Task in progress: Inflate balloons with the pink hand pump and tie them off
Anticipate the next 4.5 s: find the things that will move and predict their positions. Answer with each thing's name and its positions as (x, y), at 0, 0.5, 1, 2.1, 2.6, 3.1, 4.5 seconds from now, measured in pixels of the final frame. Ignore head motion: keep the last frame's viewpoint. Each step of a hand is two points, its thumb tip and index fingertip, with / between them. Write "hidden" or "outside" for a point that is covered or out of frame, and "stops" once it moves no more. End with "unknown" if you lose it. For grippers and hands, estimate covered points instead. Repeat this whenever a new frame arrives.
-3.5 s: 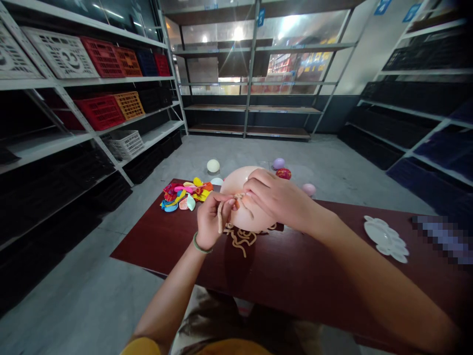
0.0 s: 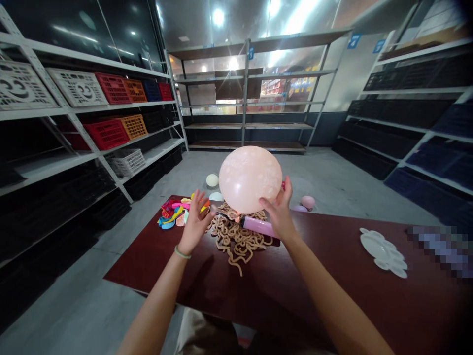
pale pink balloon: (251, 179) (257, 171) (264, 158) hidden hidden hidden hidden
pale mint-green balloon: (187, 219) (187, 219) (187, 219) (187, 219) (182, 215) (201, 227) (204, 207)
pink hand pump: (256, 226) (256, 226) (256, 226) (256, 226) (256, 226) (256, 226) (245, 234)
left hand: (215, 212)/(200, 190) (243, 192)/(229, 168) (246, 176)/(246, 169) (168, 226)/(173, 226) (167, 226)/(171, 224) (200, 231)/(209, 234) (204, 205)/(205, 203)
right hand: (258, 199)/(285, 177) (261, 196)/(290, 169) (278, 176)/(284, 161) (184, 228)/(183, 223) (189, 214)/(182, 215) (208, 216)/(195, 218) (256, 245)/(248, 231)

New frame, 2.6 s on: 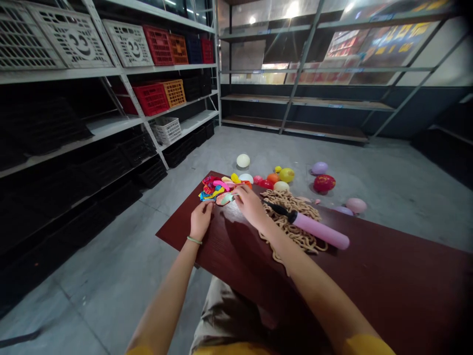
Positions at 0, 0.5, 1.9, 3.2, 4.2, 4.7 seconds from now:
pale mint-green balloon: (229, 197) (256, 217) (251, 192) (248, 191) (238, 173) (253, 183)
pink hand pump: (316, 228) (316, 228) (300, 235) (285, 243) (290, 239) (291, 241)
left hand: (211, 203)/(214, 202) (257, 223)/(262, 226) (253, 191)/(254, 189) (252, 191)/(253, 198) (253, 187)/(251, 192) (266, 197)/(265, 202)
right hand: (237, 198)/(230, 197) (267, 208)/(253, 207) (313, 250)/(306, 232) (295, 255)/(294, 232) (301, 256)/(300, 232) (301, 257)/(300, 234)

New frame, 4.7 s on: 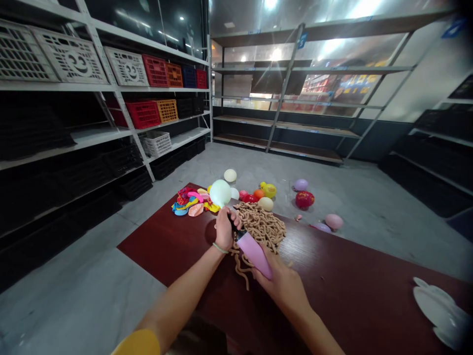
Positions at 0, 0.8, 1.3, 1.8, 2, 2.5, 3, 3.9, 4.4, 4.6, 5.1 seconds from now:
pale mint-green balloon: (220, 193) (220, 191) (201, 189) (198, 183) (190, 193) (211, 188) (188, 187) (180, 189) (214, 188) (194, 184) (199, 184)
left hand: (230, 207)/(229, 212) (232, 208)/(231, 213) (216, 201)/(215, 206) (214, 200)/(213, 204) (208, 199)/(207, 204) (225, 205)/(226, 211) (209, 201)/(208, 206) (206, 197)/(207, 202) (229, 205)/(231, 212) (215, 199)/(217, 205) (221, 201)/(223, 207)
right hand: (260, 267)/(260, 243) (260, 268)/(259, 243) (261, 270)/(259, 246) (263, 271)/(259, 246) (267, 271)/(262, 247) (261, 271)/(259, 245) (268, 269)/(264, 245) (270, 264)/(267, 243) (262, 264)/(263, 241) (264, 266)/(264, 242) (265, 263)/(266, 242)

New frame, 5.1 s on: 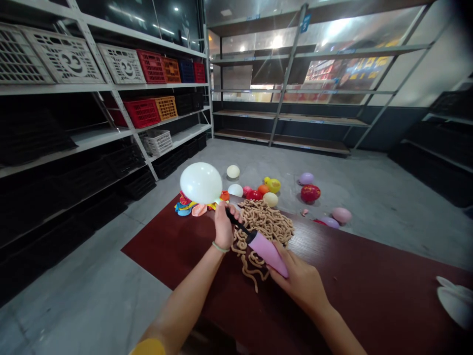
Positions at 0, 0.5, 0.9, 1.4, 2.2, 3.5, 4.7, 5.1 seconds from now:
pale mint-green balloon: (201, 183) (180, 183) (207, 186) (177, 183) (182, 185) (185, 191) (218, 179) (170, 198)
left hand: (224, 201)/(227, 207) (210, 197)/(212, 203) (229, 202)/(231, 209) (209, 195)/(210, 200) (211, 197)/(212, 203) (215, 200)/(216, 207) (231, 205)/(235, 213) (209, 198)/(209, 203)

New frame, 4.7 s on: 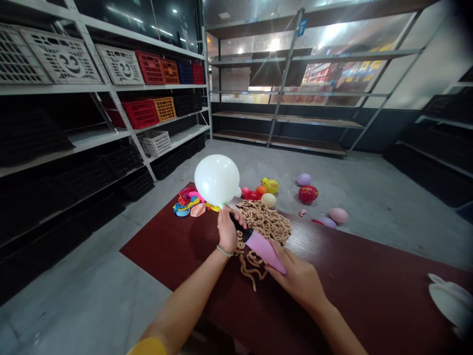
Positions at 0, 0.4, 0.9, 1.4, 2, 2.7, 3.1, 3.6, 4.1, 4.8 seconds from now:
pale mint-green balloon: (217, 179) (169, 198) (218, 179) (164, 205) (217, 172) (211, 180) (174, 186) (211, 181) (186, 182) (210, 172)
pink hand pump: (262, 249) (270, 250) (262, 248) (268, 249) (265, 250) (266, 250) (270, 252) (269, 250) (276, 246) (258, 224)
left hand: (230, 205)/(233, 213) (207, 198)/(208, 203) (231, 207)/(233, 214) (209, 198)/(210, 204) (224, 202)/(228, 210) (232, 206)/(236, 215) (217, 199)/(220, 206) (237, 208)/(239, 215) (217, 200)/(221, 206) (217, 209)/(221, 219)
right hand: (271, 264)/(271, 241) (280, 262)/(277, 241) (270, 262)/(271, 240) (280, 262)/(279, 240) (274, 264)/(273, 241) (273, 265)/(274, 241) (281, 266)/(279, 241) (276, 264)/(276, 241) (286, 262)/(285, 238) (270, 234)/(265, 216)

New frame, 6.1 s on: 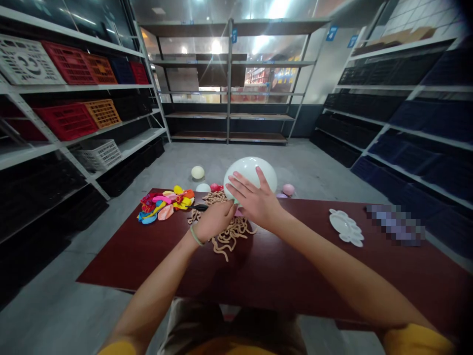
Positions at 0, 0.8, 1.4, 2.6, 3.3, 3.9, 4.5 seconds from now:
pale mint-green balloon: (251, 177) (275, 197) (276, 189) (264, 189) (220, 180) (229, 188) (236, 193)
tan piece of rope: hidden hidden hidden hidden (239, 232) (242, 223) (245, 208)
left hand: (238, 209)/(232, 214) (230, 208)/(228, 216) (230, 209)/(227, 212) (226, 218)/(223, 221) (203, 211)/(204, 214) (208, 210)/(208, 214) (215, 208)/(213, 213)
right hand: (240, 202)/(227, 186) (238, 204)/(232, 203) (240, 207)/(230, 205) (236, 208)/(225, 207) (239, 237)/(239, 234) (250, 226)/(243, 220) (253, 194)/(250, 194)

